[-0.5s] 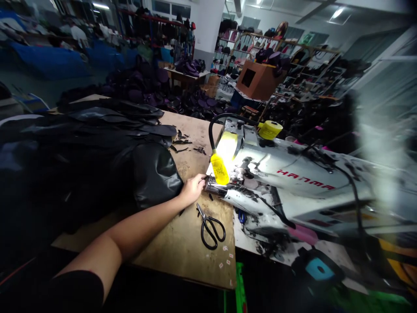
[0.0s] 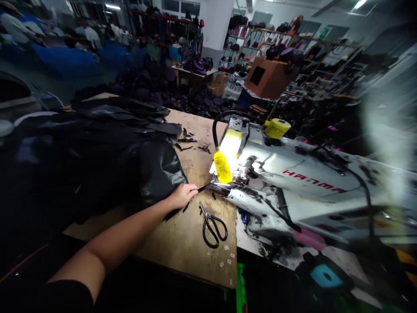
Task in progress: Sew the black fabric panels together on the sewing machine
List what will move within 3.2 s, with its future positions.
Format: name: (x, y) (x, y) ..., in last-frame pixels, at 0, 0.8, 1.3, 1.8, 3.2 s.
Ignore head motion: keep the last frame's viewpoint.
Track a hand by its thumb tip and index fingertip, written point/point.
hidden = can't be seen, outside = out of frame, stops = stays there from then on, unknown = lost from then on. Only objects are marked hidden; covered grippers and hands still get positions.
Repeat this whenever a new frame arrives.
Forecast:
black leather-like fabric piece: (161, 171) (161, 179) stops
metal binding guide attachment: (223, 187) (223, 189) (245, 207) hidden hidden
left hand: (197, 191)/(195, 198) (200, 211)/(199, 212) (202, 212)/(199, 214) (222, 189)/(215, 176) (216, 196)/(208, 177)

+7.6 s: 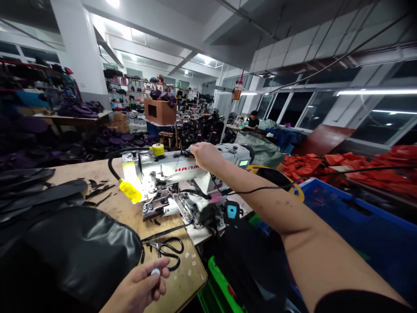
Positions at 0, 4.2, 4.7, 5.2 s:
right hand: (195, 153)/(192, 153) (196, 147)/(198, 151) (202, 151)/(206, 153) (198, 150)/(202, 153)

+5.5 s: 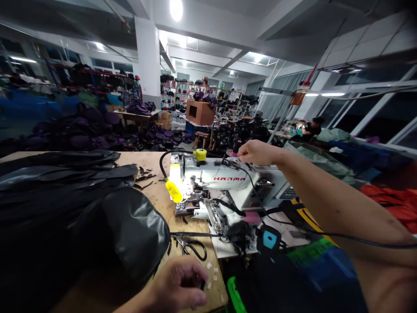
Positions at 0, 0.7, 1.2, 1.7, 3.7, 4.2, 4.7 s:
black-handled scissors: (190, 248) (190, 248) (190, 248) (190, 248) hidden (193, 276) (245, 209)
small metal bobbin: (202, 284) (214, 250) (228, 249) (234, 236) outside (129, 300) hidden
left hand: (210, 304)/(209, 284) (225, 267)/(222, 254) (236, 260)/(233, 247) (236, 251)/(238, 239) outside/(178, 296) (136, 296)/(146, 283) unknown

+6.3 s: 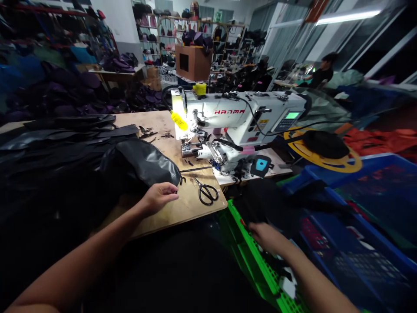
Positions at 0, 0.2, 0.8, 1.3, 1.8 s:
black-handled scissors: (205, 191) (202, 192) (197, 196) (194, 191) (194, 191)
small metal bobbin: (174, 191) (186, 188) (177, 177) (178, 169) (178, 165)
left hand: (180, 196)/(177, 193) (191, 193)/(190, 189) (180, 180)/(179, 176) (183, 172)/(180, 172) (182, 167)/(180, 165)
right hand: (253, 236)/(251, 239) (210, 199)/(206, 191) (199, 201)/(195, 192) (180, 179)/(177, 177) (192, 152)/(192, 156)

